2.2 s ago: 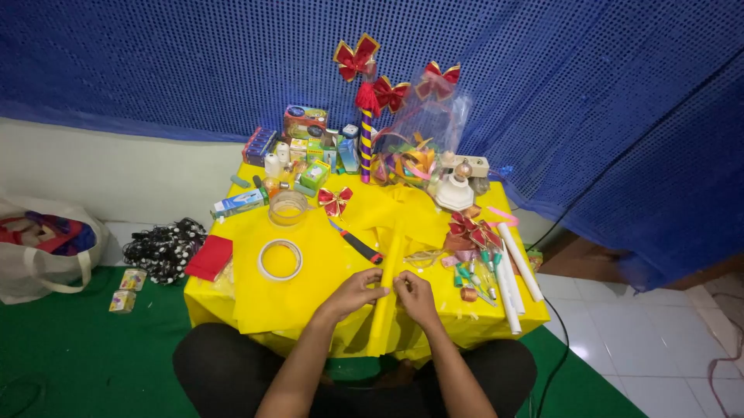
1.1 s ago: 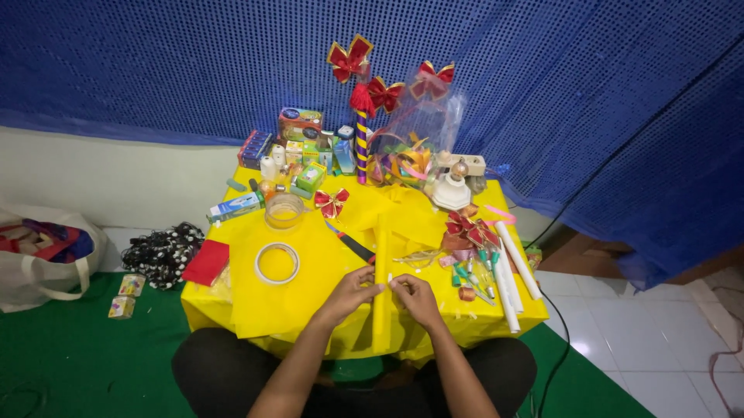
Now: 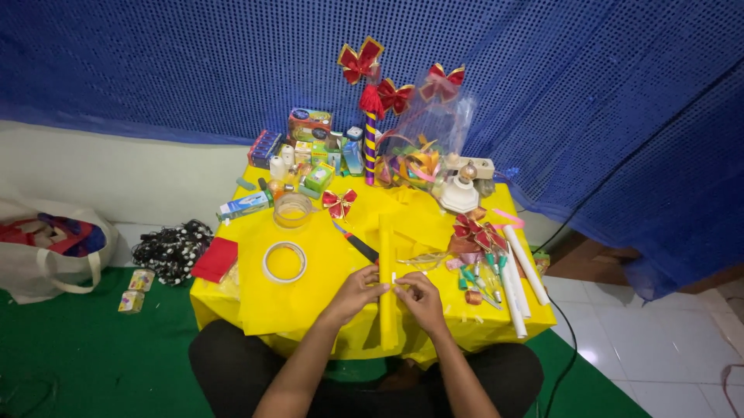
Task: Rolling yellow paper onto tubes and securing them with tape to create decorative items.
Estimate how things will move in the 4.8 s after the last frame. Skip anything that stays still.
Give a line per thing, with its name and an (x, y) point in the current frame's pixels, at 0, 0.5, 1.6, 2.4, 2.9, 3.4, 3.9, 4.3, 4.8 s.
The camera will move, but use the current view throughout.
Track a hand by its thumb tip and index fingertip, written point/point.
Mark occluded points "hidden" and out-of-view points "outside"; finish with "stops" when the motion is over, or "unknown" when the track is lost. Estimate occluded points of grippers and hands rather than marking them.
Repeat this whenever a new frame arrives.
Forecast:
right hand: (397, 288)/(396, 283) (396, 288)/(395, 282) (398, 287)/(396, 285) (397, 287)/(397, 286) (399, 287)/(397, 287) (398, 288)/(397, 286) (399, 287)/(396, 285) (401, 286)/(398, 286) (412, 277)/(408, 278)

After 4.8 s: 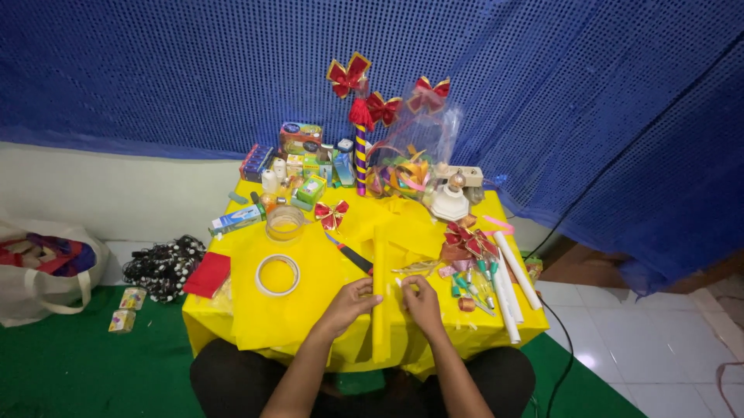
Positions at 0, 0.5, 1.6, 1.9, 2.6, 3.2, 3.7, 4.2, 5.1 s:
yellow paper-wrapped tube: (380, 293) (380, 294) (368, 286) (360, 273) (387, 274) (387, 298) stops
left hand: (383, 299)/(383, 282) (381, 299)/(380, 280) (368, 284)/(366, 270) (368, 284)/(364, 270) (384, 300)/(372, 279) (367, 300)/(370, 290) (369, 300)/(374, 292) (368, 302)/(377, 287) (371, 304)/(380, 291)
right hand: (405, 286)/(402, 287) (490, 277)/(490, 279) (387, 292)/(384, 280) (375, 307)/(384, 281) (410, 296)/(409, 273) (407, 307)/(401, 291) (408, 309)/(400, 292) (403, 306)/(396, 292) (401, 304)/(393, 295)

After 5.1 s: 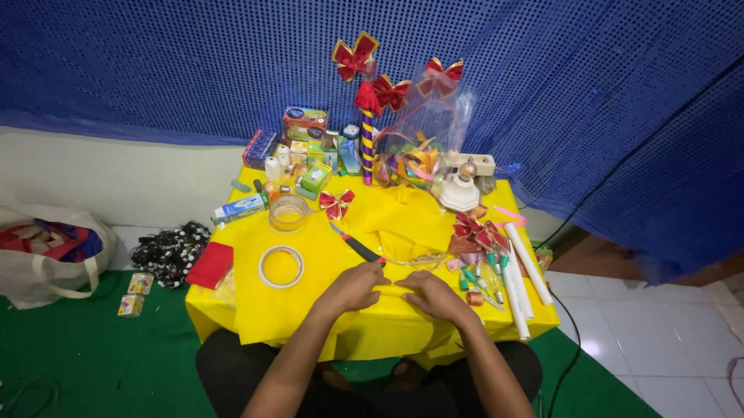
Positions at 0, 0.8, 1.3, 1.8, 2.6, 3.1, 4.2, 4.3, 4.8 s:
yellow paper-wrapped tube: (394, 290) (393, 284) (394, 286) (400, 282) (407, 291) (384, 293) (380, 306) stops
left hand: (377, 296)/(386, 282) (385, 290)/(389, 286) (381, 290)/(387, 282) (378, 290)/(387, 275) (394, 303)/(391, 289) (375, 294)/(368, 276) (373, 304)/(364, 277) (374, 305)/(364, 275) (341, 300)/(340, 293)
right hand: (407, 296)/(399, 287) (406, 296)/(397, 286) (405, 302)/(400, 285) (428, 302)/(461, 287) (404, 305)/(400, 289) (391, 326)/(392, 301) (390, 337)/(389, 313) (390, 336)/(389, 312) (403, 337)/(400, 315)

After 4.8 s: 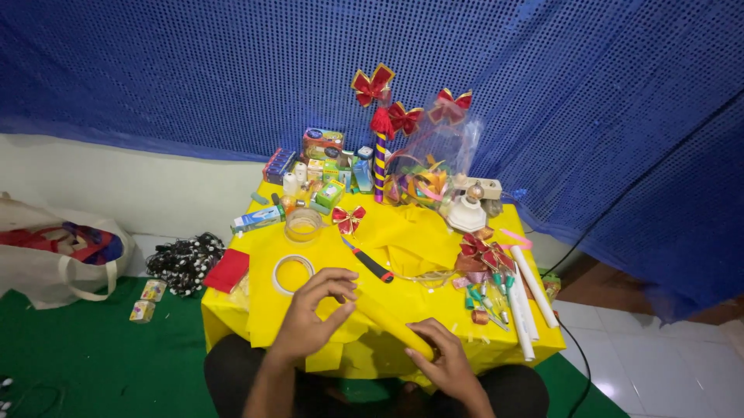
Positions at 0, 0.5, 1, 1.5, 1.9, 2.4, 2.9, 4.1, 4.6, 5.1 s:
yellow paper-wrapped tube: (388, 323) (393, 342) (395, 340) (396, 338) (396, 335) (398, 332) (398, 331) (399, 319) (401, 324) (396, 326)
left hand: (352, 309)/(351, 303) (349, 327)/(351, 323) (349, 319)/(352, 322) (363, 325)/(358, 323) (366, 319)/(349, 315) (372, 319)/(364, 316) (374, 310)/(367, 308) (384, 320)/(374, 299) (374, 305)/(372, 303) (368, 308)/(358, 293)
right hand: (409, 352)/(407, 330) (420, 371)/(411, 350) (419, 369)/(411, 350) (417, 366)/(409, 347) (417, 363)/(410, 345) (417, 362)/(410, 343) (416, 361)/(410, 341) (408, 349)/(411, 324) stops

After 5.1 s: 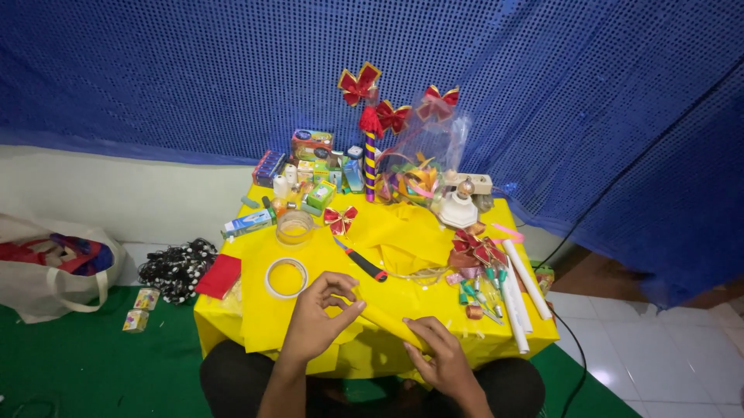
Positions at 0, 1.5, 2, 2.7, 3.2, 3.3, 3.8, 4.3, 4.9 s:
yellow paper-wrapped tube: (389, 324) (391, 336) (392, 337) (389, 339) (390, 340) (389, 341) (395, 332) (397, 295) (390, 303)
left hand: (360, 308)/(350, 293) (376, 334)/(372, 323) (376, 345)/(374, 337) (371, 348)/(353, 345) (369, 356)/(360, 338) (373, 351)/(356, 340) (369, 345)/(369, 323) (344, 283)/(345, 278) (386, 330)/(392, 311)
right hand: (408, 347)/(405, 323) (415, 353)/(411, 328) (415, 361)/(408, 335) (411, 364)/(402, 338) (412, 363)/(404, 337) (413, 363)/(403, 338) (418, 355)/(413, 331) (414, 310)/(412, 291) (405, 312)/(415, 294)

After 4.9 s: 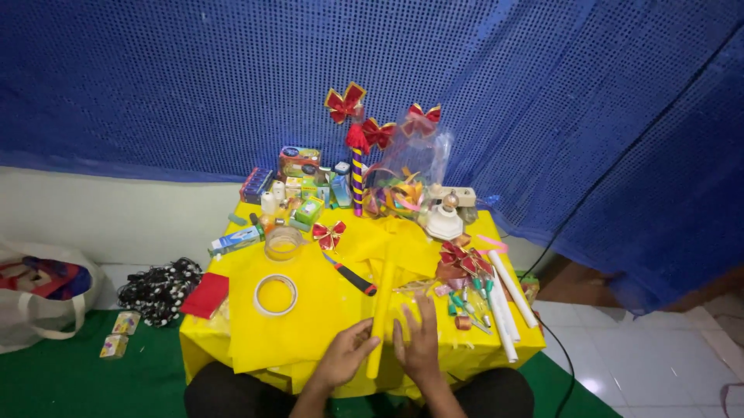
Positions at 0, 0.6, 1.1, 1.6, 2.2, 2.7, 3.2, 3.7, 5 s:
yellow paper-wrapped tube: (380, 316) (386, 328) (390, 333) (391, 339) (391, 318) (371, 331) (370, 340) (368, 343) (375, 342)
left hand: (377, 343)/(383, 324) (379, 356)/(390, 338) (379, 358)/(393, 350) (386, 367)/(394, 360) (389, 335)/(389, 320) (368, 337)/(369, 327) (372, 350)/(370, 337) (374, 357)/(371, 341) (376, 357)/(374, 340)
right hand: (395, 324)/(404, 305) (391, 332)/(392, 314) (404, 307)/(408, 283) (394, 307)/(415, 276) (398, 309)/(409, 275) (382, 328)/(382, 310) (382, 331)/(381, 309) (384, 335)/(392, 328) (388, 341)/(396, 330)

